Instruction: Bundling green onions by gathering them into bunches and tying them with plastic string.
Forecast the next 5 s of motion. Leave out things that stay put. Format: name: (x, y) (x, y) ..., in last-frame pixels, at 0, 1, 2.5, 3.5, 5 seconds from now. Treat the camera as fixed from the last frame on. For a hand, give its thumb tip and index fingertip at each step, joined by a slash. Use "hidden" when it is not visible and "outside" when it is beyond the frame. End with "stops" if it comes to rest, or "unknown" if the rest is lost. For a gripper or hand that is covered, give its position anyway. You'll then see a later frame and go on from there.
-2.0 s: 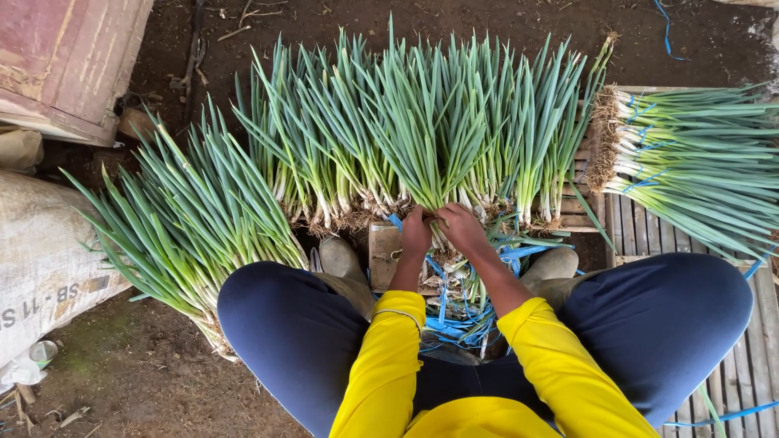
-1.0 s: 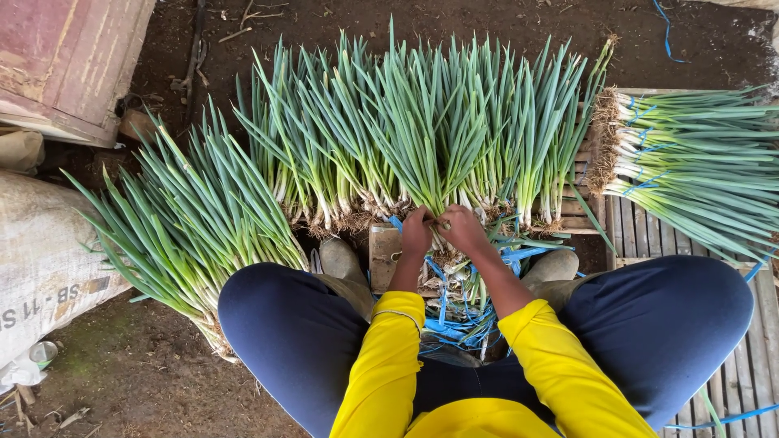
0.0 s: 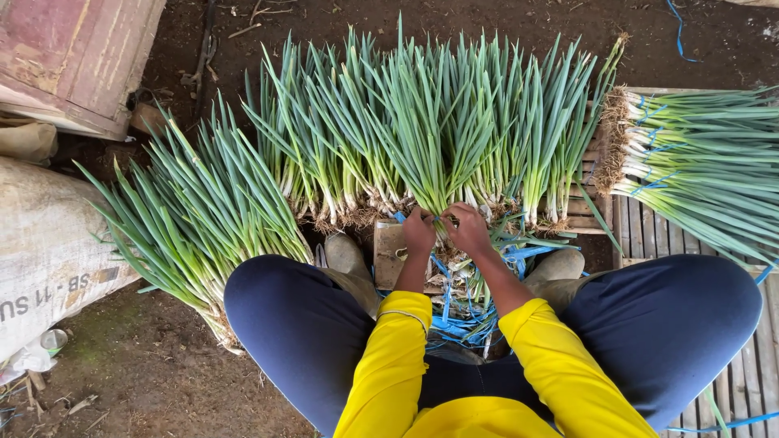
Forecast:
bunch of green onions: (436, 156) (436, 155) (437, 154) (433, 157) (456, 108)
blue plastic string: (403, 219) (436, 217) (439, 216) (434, 225) (471, 221)
left hand: (427, 214)/(429, 216) (425, 216)/(424, 219) (427, 220)/(428, 218) (421, 223)/(422, 221) (471, 173)/(436, 174)
right hand: (443, 215)/(442, 213) (453, 214)/(452, 214) (454, 215)/(454, 214) (430, 229)/(455, 215) (464, 241)/(484, 220)

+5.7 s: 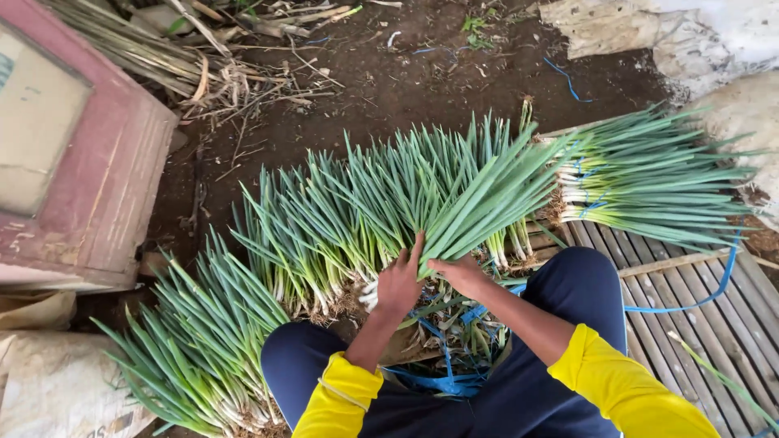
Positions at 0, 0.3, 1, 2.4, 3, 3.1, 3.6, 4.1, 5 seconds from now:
bunch of green onions: (469, 217) (448, 226) (426, 250) (402, 248) (408, 253) stops
left hand: (419, 274)/(422, 232) (451, 286)/(420, 250) (446, 275)/(422, 233) (419, 280)/(411, 265) (414, 279)/(409, 260) (414, 279)/(407, 251) (417, 283)/(407, 273) (419, 285)/(410, 274) (422, 283)/(414, 271)
right hand: (430, 271)/(442, 237) (427, 285)/(434, 249) (416, 322)/(427, 286) (435, 228)/(431, 226) (444, 191)/(442, 183) (442, 189)/(440, 185) (451, 190)/(444, 189) (452, 185)/(451, 189) (455, 163)/(455, 174)

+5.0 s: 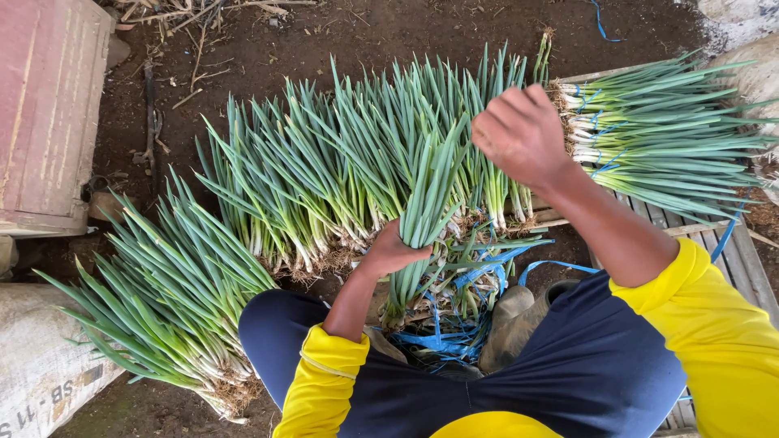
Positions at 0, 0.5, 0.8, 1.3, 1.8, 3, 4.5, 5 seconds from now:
left hand: (433, 250)/(425, 236) (428, 244)/(420, 216) (428, 249)/(425, 216) (430, 247)/(429, 224) (430, 249)/(424, 236) (430, 244)/(407, 203) (425, 247)/(416, 214) (421, 242)/(407, 203)
right hand: (486, 109)/(484, 123) (460, 190)/(457, 175) (450, 200)/(449, 195) (453, 188)/(454, 185) (484, 150)/(478, 141) (486, 121)/(494, 133) (483, 183)/(483, 178) (491, 118)/(499, 127)

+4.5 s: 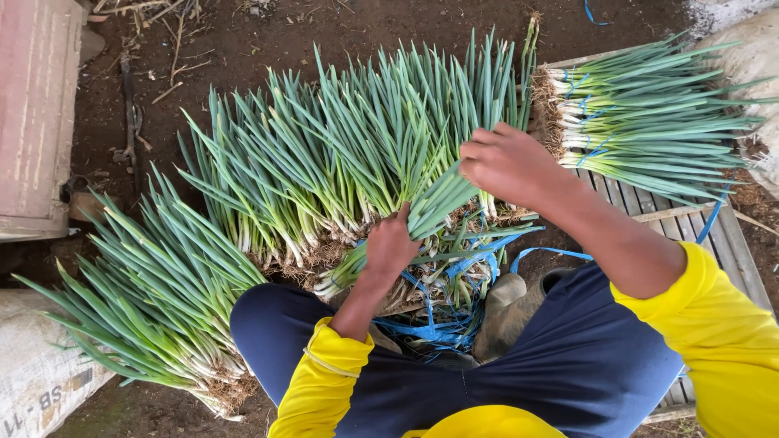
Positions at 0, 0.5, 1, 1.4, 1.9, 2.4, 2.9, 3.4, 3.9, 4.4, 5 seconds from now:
bunch of green onions: (420, 219) (418, 201) (362, 191) (364, 200) (416, 171) (411, 184) (398, 174) (413, 188) (424, 189) (415, 187) (433, 194)
blue plastic string: hidden hidden hidden hidden (450, 270) (444, 293) (413, 276) (406, 292) (408, 294) (403, 289) (398, 290)
left hand: (416, 239)/(406, 206) (412, 234)/(396, 195) (391, 202)/(378, 180) (345, 161)/(340, 169) (382, 219)/(402, 175) (427, 235)/(422, 213) (418, 221)/(388, 194) (440, 233)/(408, 196) (446, 238)/(425, 205) (441, 236)/(411, 201) (438, 239)/(412, 201)
right hand: (471, 172)/(471, 167) (476, 106)/(485, 114) (452, 255)/(459, 193) (432, 260)/(427, 227) (435, 260)/(416, 247) (425, 285)/(412, 269) (438, 213)/(436, 211) (436, 180)/(429, 171) (447, 191)/(439, 185) (472, 148)/(477, 141) (462, 168)/(458, 164)

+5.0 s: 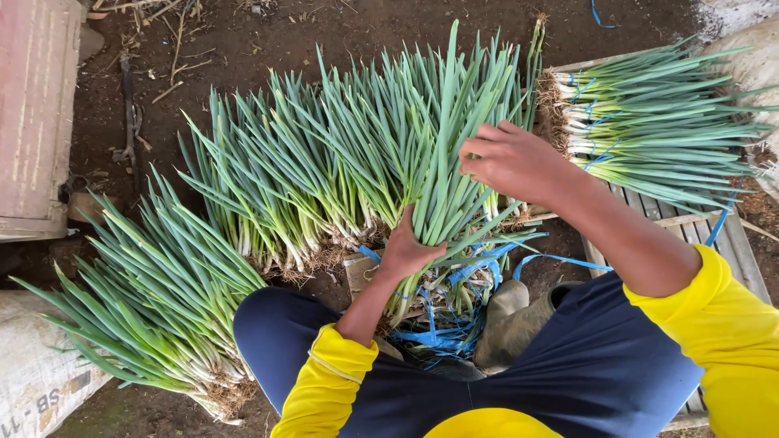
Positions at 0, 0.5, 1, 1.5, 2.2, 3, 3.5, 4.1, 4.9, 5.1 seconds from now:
bunch of green onions: (442, 201) (443, 199) (431, 194) (423, 187) (433, 192) (416, 186) (400, 169) (417, 166) (686, 177) (687, 215)
blue plastic string: (404, 297) (406, 300) (404, 298) (404, 293) (411, 297) (419, 294) (430, 275) (506, 230) (592, 179) (612, 200)
left hand: (447, 246)/(420, 207) (448, 249)/(417, 210) (452, 242)/(428, 205) (438, 232)/(417, 205) (457, 253)/(435, 212) (441, 235)/(422, 214) (429, 224)/(401, 206) (446, 209)/(392, 191) (452, 202)/(450, 176) (444, 207)/(443, 186)
right hand: (475, 176)/(470, 171) (477, 179)/(471, 171) (489, 157)/(491, 150) (517, 161)/(508, 149) (473, 154)/(475, 153) (517, 110)/(520, 120) (478, 204)/(482, 196) (422, 255)/(435, 220) (618, 162)/(633, 186) (638, 189)/(648, 205)

